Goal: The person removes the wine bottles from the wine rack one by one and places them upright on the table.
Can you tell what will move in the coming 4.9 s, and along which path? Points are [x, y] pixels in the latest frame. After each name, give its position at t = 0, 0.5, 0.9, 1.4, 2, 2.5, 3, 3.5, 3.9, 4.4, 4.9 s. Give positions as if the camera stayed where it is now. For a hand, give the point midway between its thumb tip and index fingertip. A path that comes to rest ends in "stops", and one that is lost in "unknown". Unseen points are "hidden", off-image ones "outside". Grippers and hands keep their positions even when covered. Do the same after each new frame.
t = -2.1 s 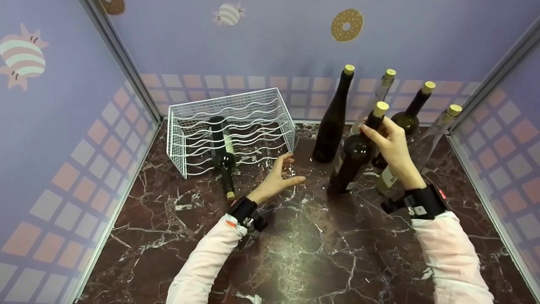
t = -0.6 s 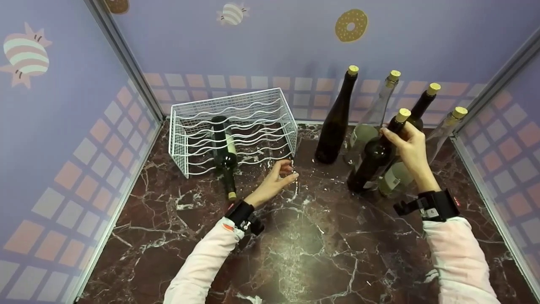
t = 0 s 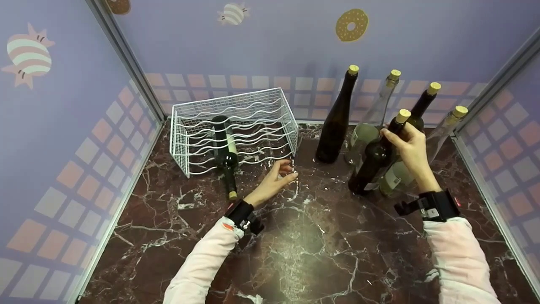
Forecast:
left hand: [291, 165] [287, 163] [263, 152] [213, 139] [173, 136] [171, 145] stops
right hand: [383, 127] [382, 127] [381, 128] [393, 117] [388, 123] [323, 141] [275, 152] [251, 159] [237, 174] [226, 179] [225, 176]

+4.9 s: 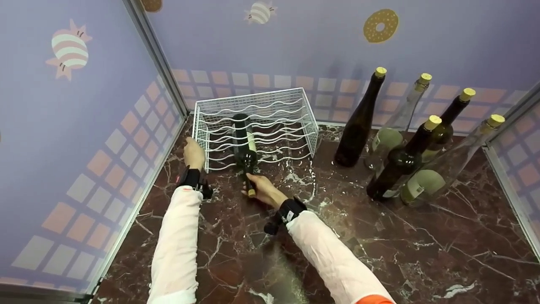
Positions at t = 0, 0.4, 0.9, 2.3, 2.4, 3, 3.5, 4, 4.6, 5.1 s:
dark green wine bottle with label: [245, 150] [246, 155] [247, 157] [257, 176] [262, 176] [296, 181] [314, 175] stops
left hand: [192, 141] [191, 141] [191, 141] [191, 141] [191, 141] [191, 141] [192, 141] [241, 130] [304, 176] [304, 176]
right hand: [243, 174] [244, 176] [245, 179] [285, 191] [291, 191] [332, 188] [353, 178] [350, 173] [345, 171] [342, 171]

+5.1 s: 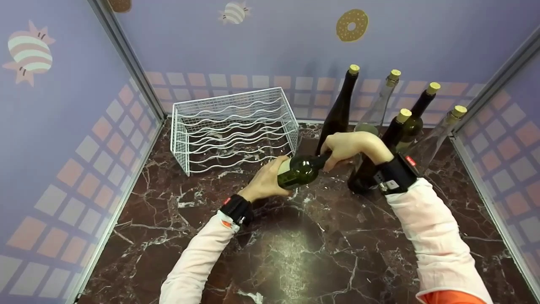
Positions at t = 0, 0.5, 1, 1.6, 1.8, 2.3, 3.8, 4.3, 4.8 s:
dark green wine bottle with label: [295, 171] [294, 163] [294, 158] [300, 160] [303, 160] [305, 161] [336, 153] stops
left hand: [286, 174] [285, 167] [291, 162] [300, 164] [301, 163] [304, 163] [276, 157] stops
right hand: [322, 166] [313, 123] [316, 120] [302, 127] [300, 126] [305, 128] [338, 122] stops

